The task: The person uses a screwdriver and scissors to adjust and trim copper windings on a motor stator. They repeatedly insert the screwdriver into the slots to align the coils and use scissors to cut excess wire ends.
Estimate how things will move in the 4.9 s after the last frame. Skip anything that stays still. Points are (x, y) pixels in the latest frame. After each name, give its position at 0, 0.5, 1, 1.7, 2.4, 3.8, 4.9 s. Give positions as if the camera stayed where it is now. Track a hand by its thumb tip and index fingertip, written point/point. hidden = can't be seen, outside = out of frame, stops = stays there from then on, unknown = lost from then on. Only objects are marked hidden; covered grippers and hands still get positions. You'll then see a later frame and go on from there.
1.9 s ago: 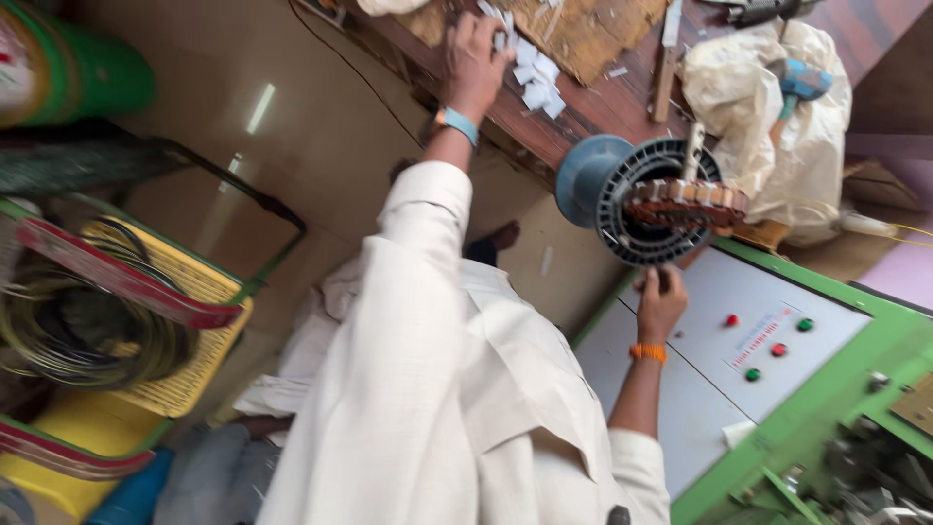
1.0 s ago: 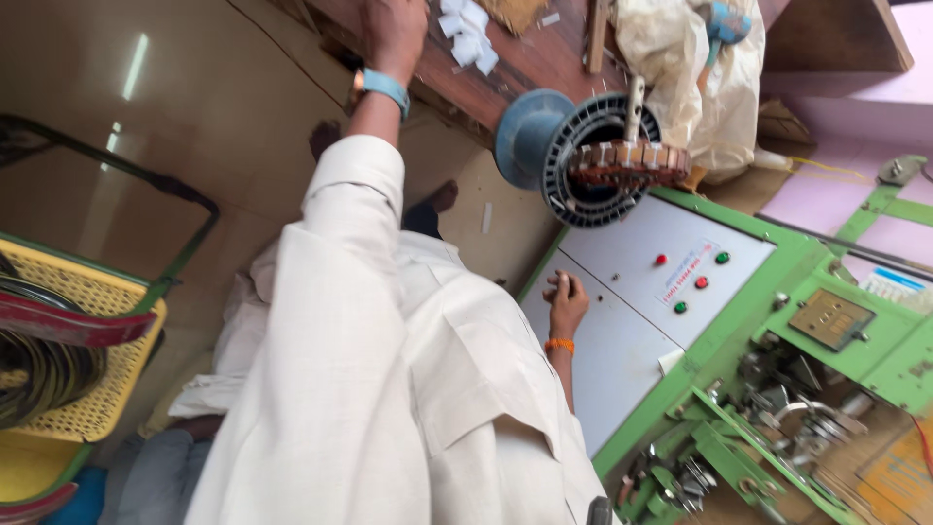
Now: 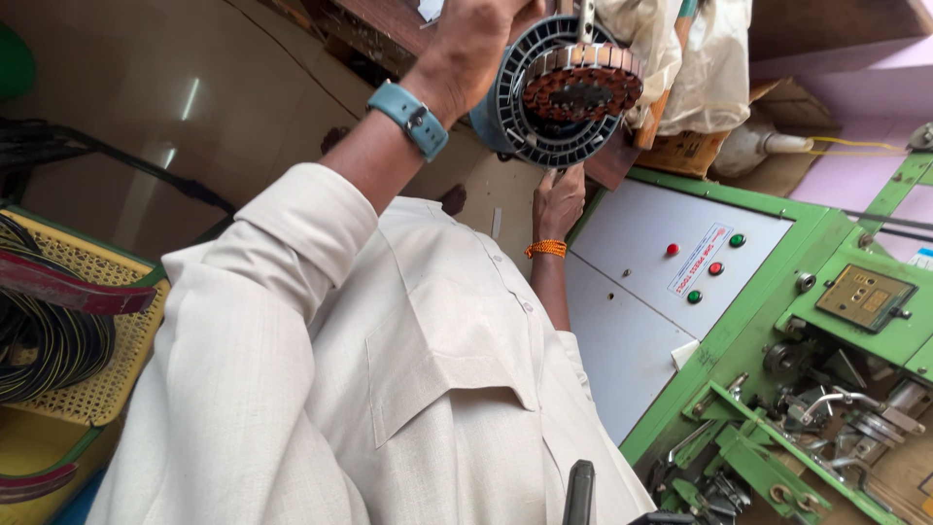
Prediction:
copper-wound motor stator with shaft: (582, 82) (582, 82) (582, 82) (582, 82) (582, 82) (582, 82) (606, 80)
steel scissors: (558, 174) (611, 181) (628, 158) (616, 156) (587, 173) hidden (586, 161)
small white insulation paper piece: hidden (570, 54) (634, 110) (664, 72) hidden (637, 200) (667, 110)
left hand: outside/(551, 10) (558, 62)/(569, 50) (629, 97)/(633, 93) (646, 86)/(644, 82) (631, 129)/(643, 111) (628, 201)/(639, 186) (606, 104)/(622, 62)
right hand: (553, 159)/(577, 139) (578, 203)/(590, 186) (562, 235)/(562, 191) (555, 245)/(550, 198) (562, 208)/(580, 186) (627, 209)/(647, 193) (672, 109)/(680, 99)

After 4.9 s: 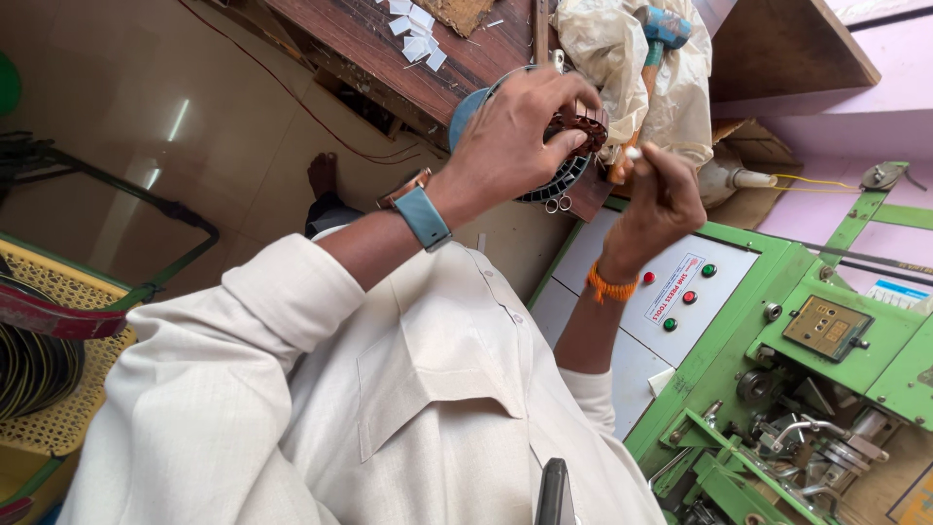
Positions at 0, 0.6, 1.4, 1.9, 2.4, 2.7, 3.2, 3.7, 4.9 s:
small white insulation paper piece: (633, 152) (593, 130) (588, 135) (584, 130) (584, 129) (586, 128) (588, 132) (655, 145) hidden
left hand: (576, 145)/(590, 108) (576, 133)/(592, 77) (584, 139)/(580, 116) (576, 136)/(565, 115) (577, 135)/(575, 109) (575, 134)/(574, 109) (579, 139)/(574, 116) (584, 138)/(583, 111) (554, 125)/(578, 77)
right hand: (637, 151)/(645, 143) (602, 131)/(608, 126) (594, 135)/(607, 125) (590, 141)/(599, 130) (587, 138)/(596, 130) (586, 139)/(597, 132) (589, 142)/(597, 138) (655, 148)/(667, 135) (639, 212)/(647, 203)

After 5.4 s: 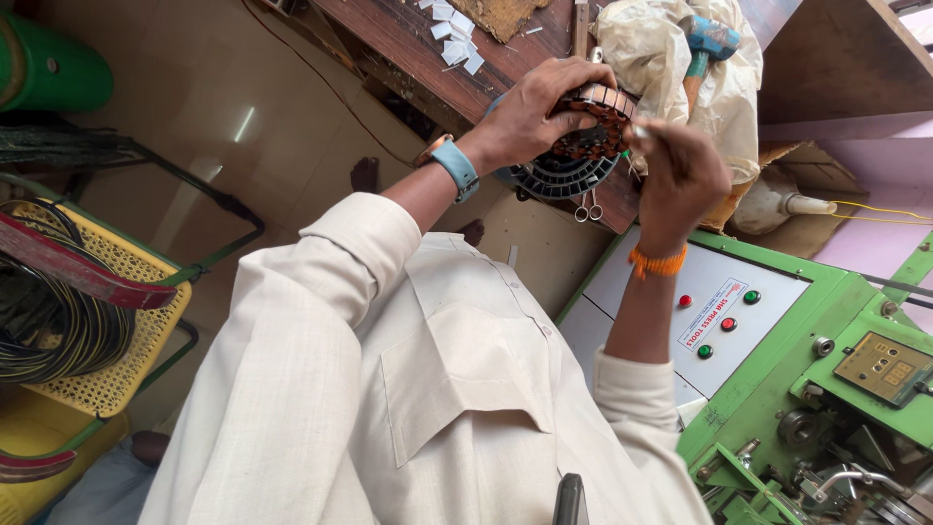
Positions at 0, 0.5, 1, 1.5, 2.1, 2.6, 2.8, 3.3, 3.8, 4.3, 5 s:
copper-wound motor stator with shaft: (590, 120) (601, 118) (604, 112) (606, 111) (605, 109) (605, 109) (606, 107) (605, 108) (600, 107) (589, 114) (589, 114)
small white insulation paper piece: (640, 133) (628, 103) (629, 100) (641, 100) (634, 91) (630, 92) (633, 94) (639, 91) (628, 96) (660, 135) (568, 150)
left hand: (592, 120)/(612, 73) (605, 120)/(620, 77) (612, 113)/(628, 69) (615, 111)/(630, 64) (613, 106)/(628, 61) (612, 104)/(627, 59) (615, 103)/(629, 56) (614, 104)/(630, 53) (615, 102)/(630, 56) (619, 90)/(619, 67) (589, 119)/(593, 86)
right hand: (647, 125)/(655, 119) (638, 97)/(645, 92) (641, 94)/(644, 92) (651, 93)/(654, 86) (647, 87)/(645, 81) (642, 85)/(638, 84) (643, 84)/(640, 84) (646, 91)/(651, 84) (643, 101)/(641, 99) (665, 140)/(669, 138) (583, 150)/(590, 154)

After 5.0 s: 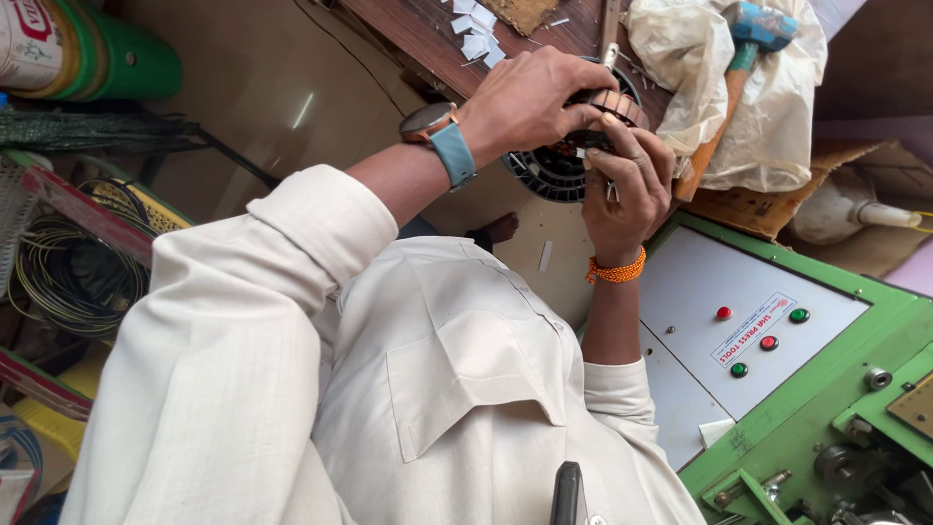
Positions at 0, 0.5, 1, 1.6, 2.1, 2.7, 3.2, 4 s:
small white insulation paper piece: (580, 152) (578, 148) (586, 145) (663, 155) (660, 145) (675, 157) (605, 150) (621, 150)
left hand: (604, 120)/(611, 84) (609, 122)/(618, 88) (615, 123)/(624, 91) (622, 130)/(625, 91) (627, 126)/(627, 96) (586, 135)/(642, 70) (613, 134)/(641, 90) (613, 136)/(648, 106)
right hand: (597, 152)/(604, 157) (587, 155)/(587, 155) (595, 150)/(595, 149) (667, 150)/(676, 152) (660, 147)/(669, 147) (672, 154)/(680, 156) (608, 149)/(614, 153) (636, 142)/(643, 143)

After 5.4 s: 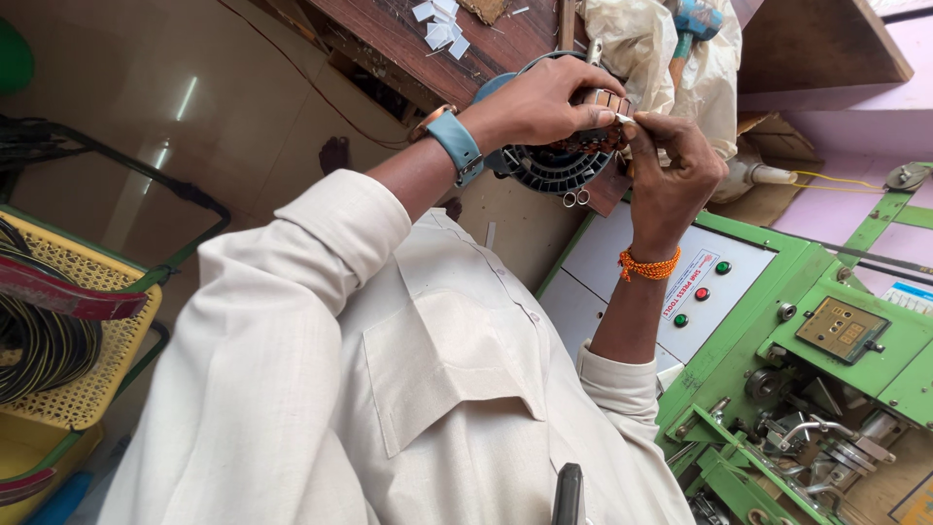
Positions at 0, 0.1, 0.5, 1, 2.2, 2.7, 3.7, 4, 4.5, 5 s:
copper-wound motor stator with shaft: (596, 118) (600, 121) (601, 121) (602, 115) (602, 113) (614, 122) (621, 118) (628, 117) (626, 115) (607, 113)
left hand: (616, 120)/(622, 90) (608, 129)/(611, 101) (602, 125)/(608, 95) (607, 116)/(608, 96) (594, 124)/(623, 80) (602, 131)/(617, 100) (612, 125)/(604, 107) (618, 123)/(606, 103) (621, 124)/(603, 104) (609, 125)/(597, 103)
right hand: (627, 122)/(640, 116) (624, 128)/(635, 124) (614, 136)/(627, 128) (614, 131)/(625, 122) (624, 124)/(633, 121) (645, 133)/(644, 125) (629, 129)/(635, 126) (627, 132)/(629, 125) (638, 133)/(641, 126) (612, 127)/(635, 113)

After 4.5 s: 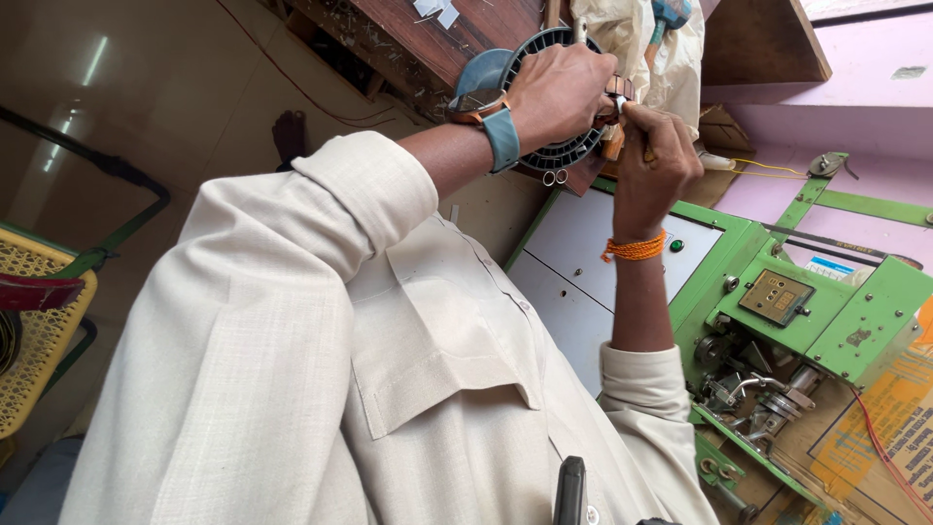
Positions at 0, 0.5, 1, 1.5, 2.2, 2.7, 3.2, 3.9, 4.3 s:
copper-wound motor stator with shaft: (612, 96) (595, 93) (564, 132) (572, 123) (589, 87) (591, 97) (591, 112) (595, 112) (605, 77)
small white insulation paper piece: (621, 104) (609, 100) (575, 147) (584, 134) hidden hidden hidden hidden hidden
left hand: (607, 104)/(590, 84) (596, 105)/(585, 83) (568, 154)/(574, 109) (576, 145)/(573, 101) (610, 99)/(576, 68) (599, 106)/(585, 79) (586, 134)/(594, 92) (595, 125)/(598, 89) (600, 83)/(609, 45)
right hand: (627, 113)/(632, 106) (604, 106)/(626, 93) (577, 148)/(593, 111) (590, 139)/(600, 102) (611, 104)/(612, 76) (564, 136)/(563, 113) (594, 130)/(615, 109) (601, 130)/(627, 96) (590, 130)/(655, 92)

